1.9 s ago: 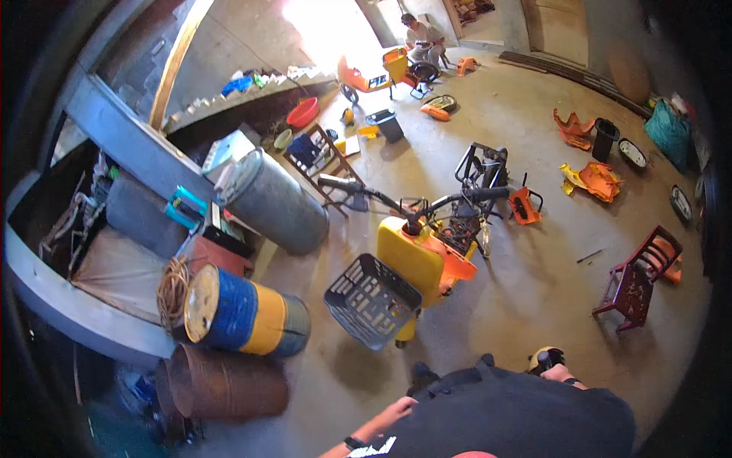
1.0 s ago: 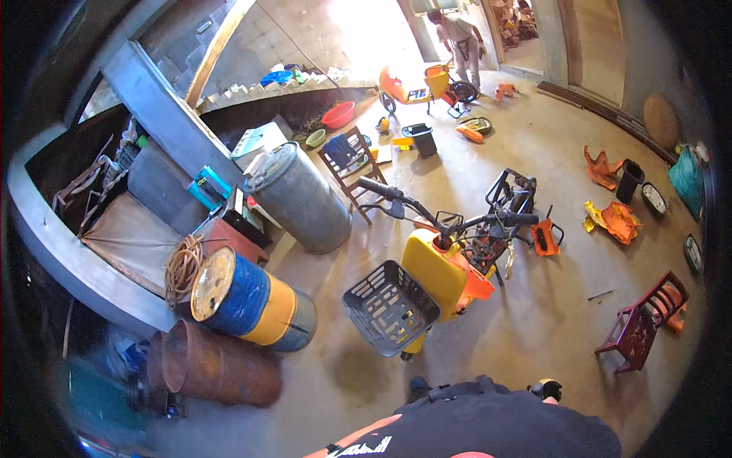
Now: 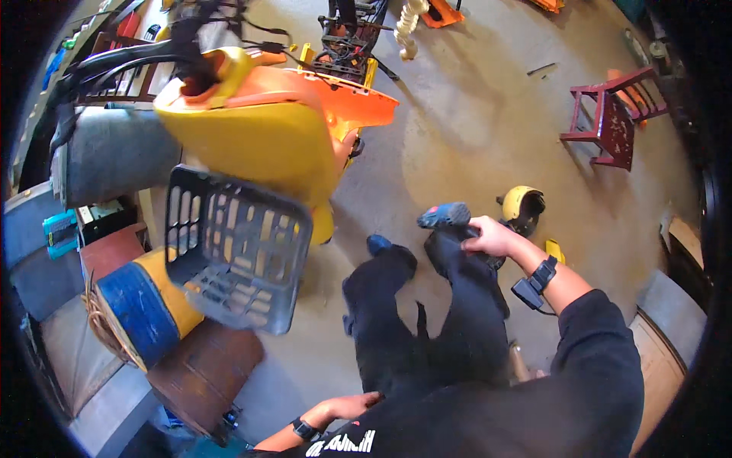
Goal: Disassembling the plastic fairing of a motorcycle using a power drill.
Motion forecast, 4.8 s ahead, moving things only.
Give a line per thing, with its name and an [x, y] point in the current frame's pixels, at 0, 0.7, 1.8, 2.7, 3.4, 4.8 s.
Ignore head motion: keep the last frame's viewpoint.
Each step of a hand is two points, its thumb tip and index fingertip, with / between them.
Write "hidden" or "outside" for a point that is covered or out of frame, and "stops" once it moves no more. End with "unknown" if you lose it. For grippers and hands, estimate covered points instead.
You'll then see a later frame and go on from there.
dark blue cordless drill: [448, 215] [423, 145] [395, 166] [364, 167] [355, 171] [357, 173]
long curved yellow fairing panel: [307, 166] [307, 166] [325, 166] [323, 192] [306, 215] [303, 221]
left hand: [384, 406]/[385, 404] [372, 150]/[355, 152] [361, 171]/[352, 167] [354, 191]/[353, 180] [344, 205]/[348, 193] [356, 215]/[355, 203]
right hand: [466, 245]/[461, 235] [421, 164]/[413, 154] [400, 167]/[397, 156] [376, 173]/[375, 162] [369, 177]/[367, 163] [370, 176]/[368, 158]

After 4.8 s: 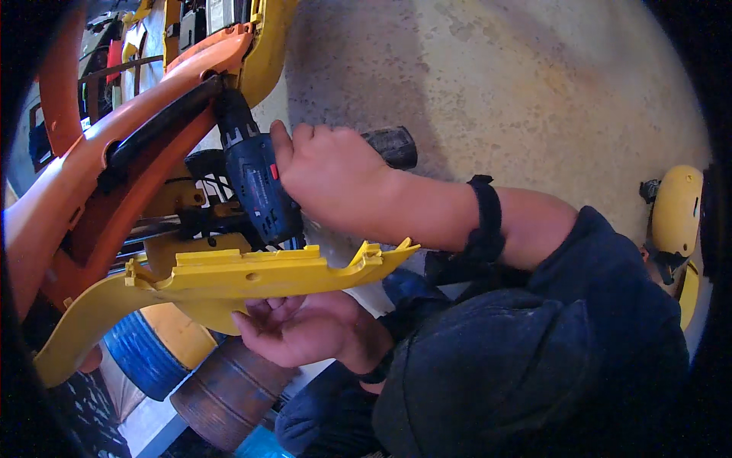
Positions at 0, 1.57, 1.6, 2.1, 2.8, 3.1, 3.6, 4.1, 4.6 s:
dark blue cordless drill: [256, 177] [260, 181] [259, 182] [261, 178] [275, 171] [276, 168] [259, 180] [249, 183] [253, 183]
left hand: [235, 324]/[237, 284] [235, 312]/[233, 276] [236, 312]/[234, 275] [235, 321]/[229, 278] [229, 310]/[225, 273] [230, 313]/[224, 276] stops
right hand: [308, 174]/[285, 124] [312, 182]/[300, 156] [311, 181]/[303, 161] [316, 187]/[291, 130] [320, 158]/[300, 122] [327, 159]/[304, 125] [309, 177]/[299, 148] [295, 182]/[288, 156] [304, 189]/[292, 161]

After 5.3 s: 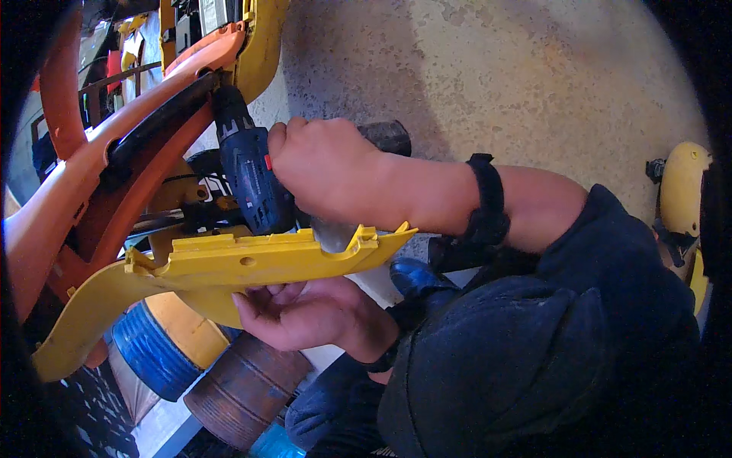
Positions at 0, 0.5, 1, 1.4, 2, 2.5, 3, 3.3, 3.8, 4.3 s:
right hand: [306, 176]/[290, 145] [305, 180]/[291, 148] [299, 175]/[289, 148] [296, 176]/[288, 152] [294, 176]/[288, 154] [295, 182]/[288, 157] [305, 159]/[297, 136] [304, 171]/[291, 146] [306, 182]/[292, 148] [308, 178]/[292, 145]

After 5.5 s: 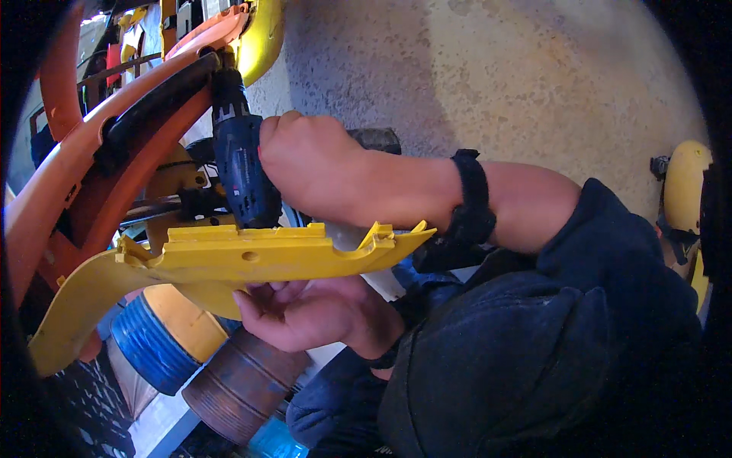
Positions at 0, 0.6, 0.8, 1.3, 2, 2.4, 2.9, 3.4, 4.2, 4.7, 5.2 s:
dark blue cordless drill: [245, 160] [248, 159] [251, 156] [268, 158] [261, 149] [262, 152] [257, 153] [262, 154] [274, 146] [263, 152] [260, 156]
long curved yellow fairing panel: [216, 260] [217, 263] [216, 259] [210, 256] [210, 252] stops
left hand: [235, 303]/[229, 263] [237, 300]/[230, 257] [235, 299]/[227, 254] [232, 291]/[224, 247] stops
right hand: [291, 168]/[284, 144] [294, 166]/[287, 140] [302, 167]/[291, 140] [318, 163]/[303, 136] [314, 151]/[299, 122] [315, 153]/[300, 124] [311, 159]/[298, 131] [316, 158]/[298, 126] [323, 138]/[309, 113] [313, 149]/[298, 121] [314, 160]/[297, 127]

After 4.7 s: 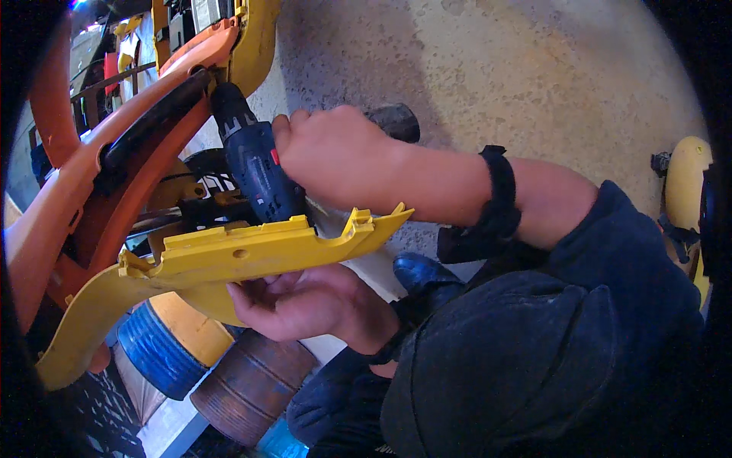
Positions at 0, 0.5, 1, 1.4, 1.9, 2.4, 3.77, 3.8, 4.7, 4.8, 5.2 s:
dark blue cordless drill: [260, 165] [257, 169] [254, 167] [250, 167] stops
long curved yellow fairing panel: [208, 261] [212, 263] [213, 262] [213, 265] [219, 274] stops
left hand: [228, 293]/[218, 251] [232, 292]/[223, 253] [231, 295]/[224, 253] [233, 298]/[223, 256] [238, 306]/[228, 268] stops
right hand: [308, 160]/[293, 133] [310, 171]/[292, 139] [307, 170]/[292, 138] [306, 177]/[289, 139] [298, 175]/[287, 146] [291, 178]/[288, 167] [295, 179]/[287, 155] stops

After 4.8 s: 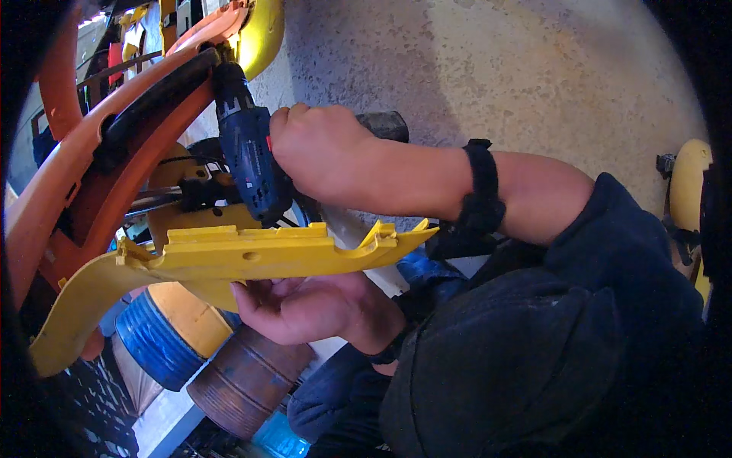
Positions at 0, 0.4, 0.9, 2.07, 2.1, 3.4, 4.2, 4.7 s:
dark blue cordless drill: [252, 155] [249, 155] [252, 154] [247, 157] [246, 157] [347, 125] [411, 141] [431, 141]
long curved yellow fairing panel: [216, 260] [216, 262] [214, 261] [210, 264] [210, 265] [195, 247] [154, 199] [158, 176]
left hand: [235, 292]/[228, 250] [234, 293]/[225, 254] [234, 292]/[225, 252] [231, 291]/[220, 251] [230, 292]/[220, 251] [234, 273]/[243, 217] [180, 193]/[183, 170] [395, 97]/[421, 106]
right hand: [301, 160]/[292, 132] [300, 163]/[290, 137] [305, 161]/[293, 134] [293, 161]/[286, 138] [293, 161]/[286, 138] [391, 131]/[367, 92] [436, 168]/[438, 131] [450, 163]/[458, 134]

